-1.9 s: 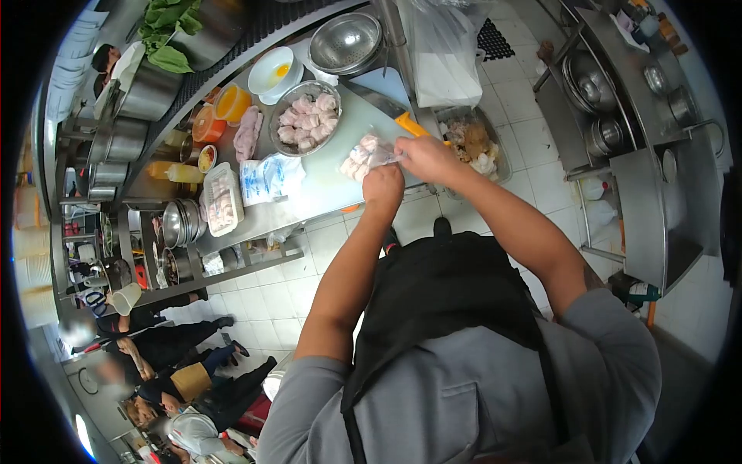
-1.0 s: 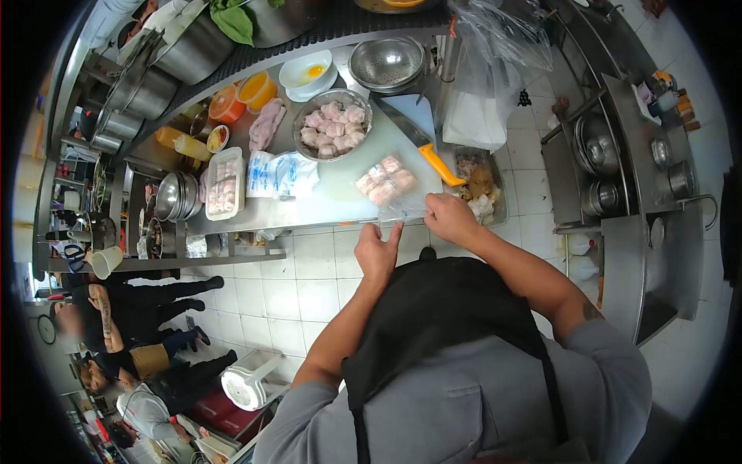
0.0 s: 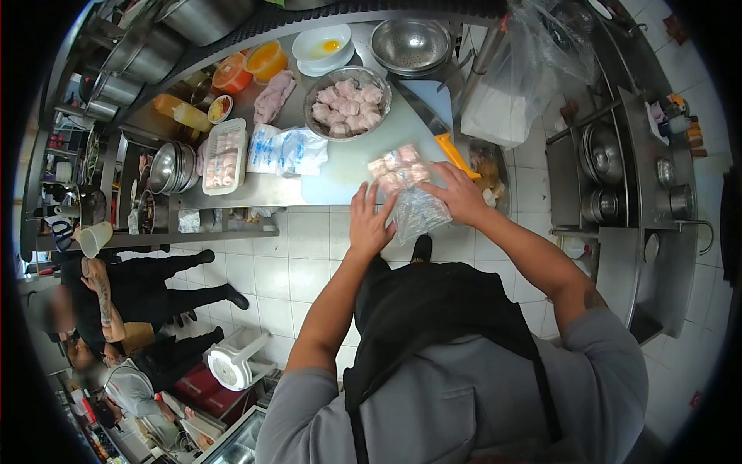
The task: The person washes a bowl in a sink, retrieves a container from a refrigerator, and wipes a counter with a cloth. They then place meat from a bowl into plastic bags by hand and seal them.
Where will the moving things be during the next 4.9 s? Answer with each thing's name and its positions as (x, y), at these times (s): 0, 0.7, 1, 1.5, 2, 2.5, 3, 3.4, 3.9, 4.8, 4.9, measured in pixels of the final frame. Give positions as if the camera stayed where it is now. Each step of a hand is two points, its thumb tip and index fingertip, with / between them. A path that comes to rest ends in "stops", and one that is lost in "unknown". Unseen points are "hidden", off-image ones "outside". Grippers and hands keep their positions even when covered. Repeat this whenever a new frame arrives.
clear plastic bag of meat: (403, 183) (401, 171) (402, 163) (399, 160) (400, 162) (398, 145) (404, 184) stops
left hand: (386, 218)/(390, 193) (371, 144)/(392, 146) (395, 162)/(395, 157) (385, 177)/(381, 161) (388, 173)/(388, 169) (376, 155)/(381, 148) (382, 219)/(394, 197) (374, 198)/(374, 169) (390, 161)/(389, 155) (392, 192)/(378, 157) (380, 209)/(374, 177)
right hand: (441, 195)/(428, 183) (406, 136)/(406, 137) (413, 143)/(412, 141) (417, 153)/(423, 156) (415, 155)/(419, 159) (423, 143)/(420, 138) (448, 211)/(434, 201) (439, 197)/(428, 174) (413, 189)/(415, 172) (438, 191)/(429, 174) (447, 198)/(435, 182)

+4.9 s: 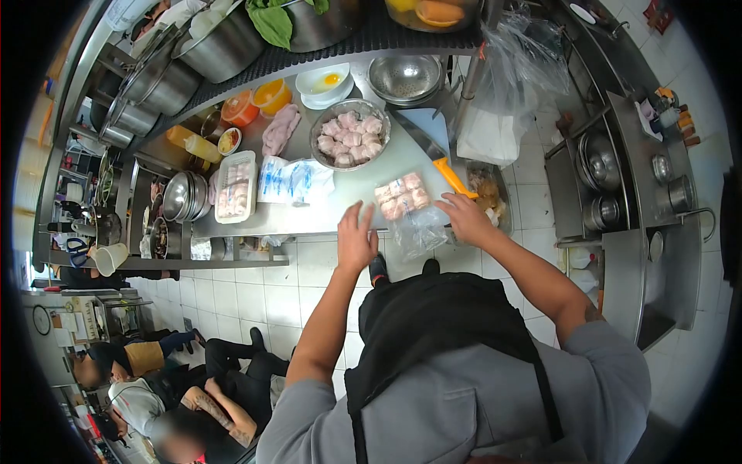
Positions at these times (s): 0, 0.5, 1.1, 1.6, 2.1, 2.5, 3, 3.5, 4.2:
clear plastic bag of meat: (406, 203) (404, 202) (398, 191) (399, 200) (399, 199) (395, 202) (396, 204) (391, 217) (376, 227)
left hand: (385, 233)/(378, 203) (382, 204)/(386, 194) (371, 167)/(368, 164) (380, 232)/(379, 229) (397, 209)/(370, 199) (397, 219)/(379, 222) (390, 221)/(389, 225) (385, 231)/(384, 228) (357, 210)/(354, 200)
right hand: (447, 219)/(435, 204) (430, 190)/(420, 183) (405, 153)/(403, 150) (433, 217)/(430, 213) (432, 222)/(427, 216) (412, 233)/(396, 209) (409, 237)/(397, 217) (403, 239)/(382, 213) (375, 226)/(361, 219)

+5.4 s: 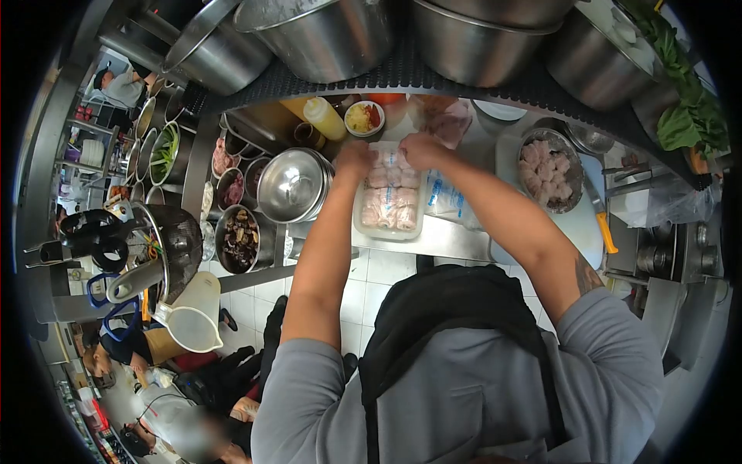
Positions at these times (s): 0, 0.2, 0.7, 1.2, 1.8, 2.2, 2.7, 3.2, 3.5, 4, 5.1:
clear plastic bag: hidden hidden hidden hidden hidden hidden (593, 223) (600, 232) (580, 269) (608, 244) (584, 272)
clear plastic bag: hidden hidden hidden hidden hidden hidden hidden (548, 225) (481, 202) (521, 181) (500, 147)
blue-printed pack of plastic bags: (448, 200) (448, 200) (448, 200) (459, 191) (472, 197) (463, 198) (461, 196) (467, 205) stops
left hand: (376, 153)/(367, 151) (379, 153)/(372, 143) (412, 174)/(409, 149) (486, 228)/(489, 211) (482, 220)/(481, 201) (503, 232)/(489, 216) (500, 225)/(489, 218) (554, 230)/(552, 226) (465, 191)/(463, 181) (557, 227)/(542, 207) (500, 149)/(485, 130)
right hand: (404, 156)/(404, 153) (411, 152)/(408, 151) (446, 179)/(445, 164) (505, 222)/(505, 219) (516, 219)/(515, 217) (512, 216)/(513, 210) (610, 209)/(608, 208) (614, 233)/(615, 230) (606, 254)/(605, 233) (618, 255)/(617, 234) (603, 256)/(603, 263)

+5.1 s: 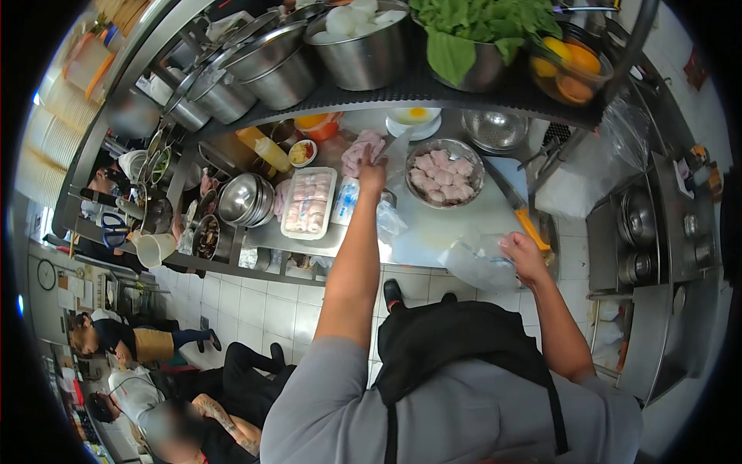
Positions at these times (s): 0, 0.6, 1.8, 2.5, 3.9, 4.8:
clear plastic bag: (479, 261) (489, 254) (454, 242) (432, 267) (383, 274) (372, 281)
clear plastic bag: (393, 160) (356, 198) hidden hidden hidden hidden
left hand: (382, 159)/(369, 146) (348, 225)/(341, 220) (455, 243)/(450, 244) (411, 251)/(411, 251) (374, 289)/(373, 289) (360, 279)/(356, 274)
right hand: (501, 242)/(504, 250) (517, 241)/(516, 247) (456, 234)/(455, 239) (425, 230)/(423, 243) (375, 281)/(384, 286) (387, 286)/(381, 274)

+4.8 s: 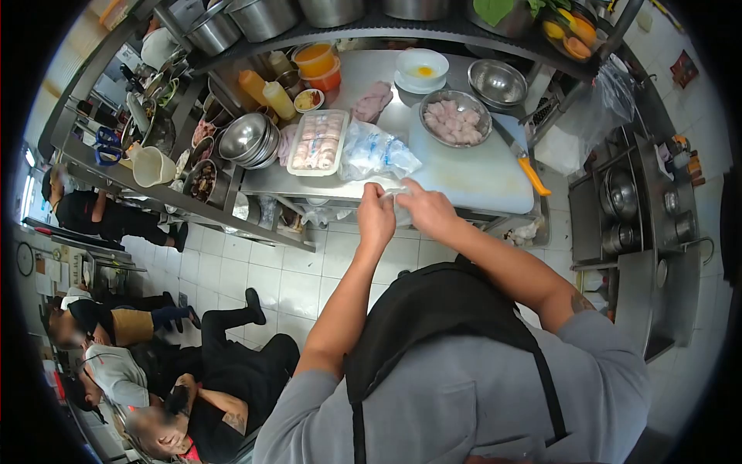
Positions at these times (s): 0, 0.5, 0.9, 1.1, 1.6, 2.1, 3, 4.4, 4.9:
clear plastic bag: (398, 204) (413, 212) (433, 202) (444, 185) (429, 196) (425, 195) (492, 170) (479, 181) (469, 173)
left hand: (386, 202)/(382, 196) (389, 220)/(398, 205) (411, 212)/(416, 198) (432, 199)/(428, 187) (413, 202)/(403, 198) (411, 203)/(401, 200) (492, 172)/(482, 177) (487, 159)/(485, 154) (451, 173)/(449, 179)
right hand: (413, 209)/(407, 197) (435, 217)/(433, 206) (461, 213)/(447, 203) (468, 194)/(454, 191) (457, 135)/(440, 134) (461, 138)/(445, 132) (495, 173)/(492, 166) (469, 186)/(462, 184) (471, 168)/(468, 172)

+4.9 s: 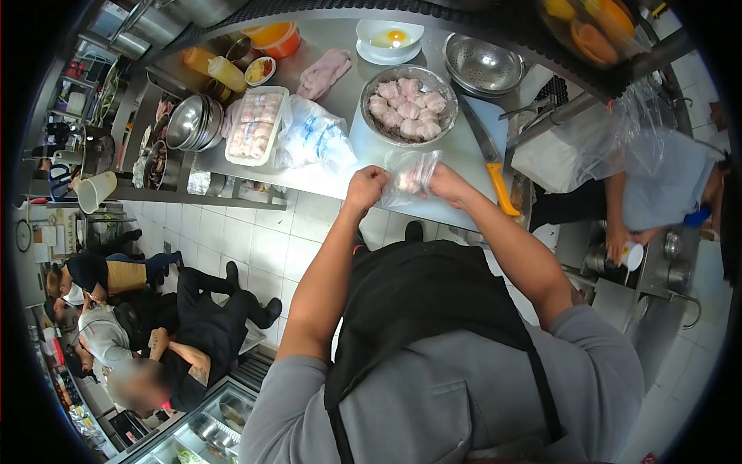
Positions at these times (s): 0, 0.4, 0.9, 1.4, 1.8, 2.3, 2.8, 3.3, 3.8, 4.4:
left hand: (389, 175)/(388, 180) (379, 169)/(372, 171) (406, 157)/(398, 154) (382, 164)/(382, 168) (379, 159)/(377, 162) (388, 167)/(382, 169) (381, 179)/(375, 175) (388, 189)/(385, 181) (359, 191)/(358, 187) (367, 184)/(366, 182)
right hand: (411, 175)/(407, 179) (404, 181)/(402, 184) (398, 178)/(393, 179) (394, 184)/(389, 182) (398, 187)/(396, 182) (404, 192)/(401, 184) (406, 187)/(404, 181) (437, 133)/(440, 126) (420, 132)/(425, 113) (421, 122)/(428, 108)

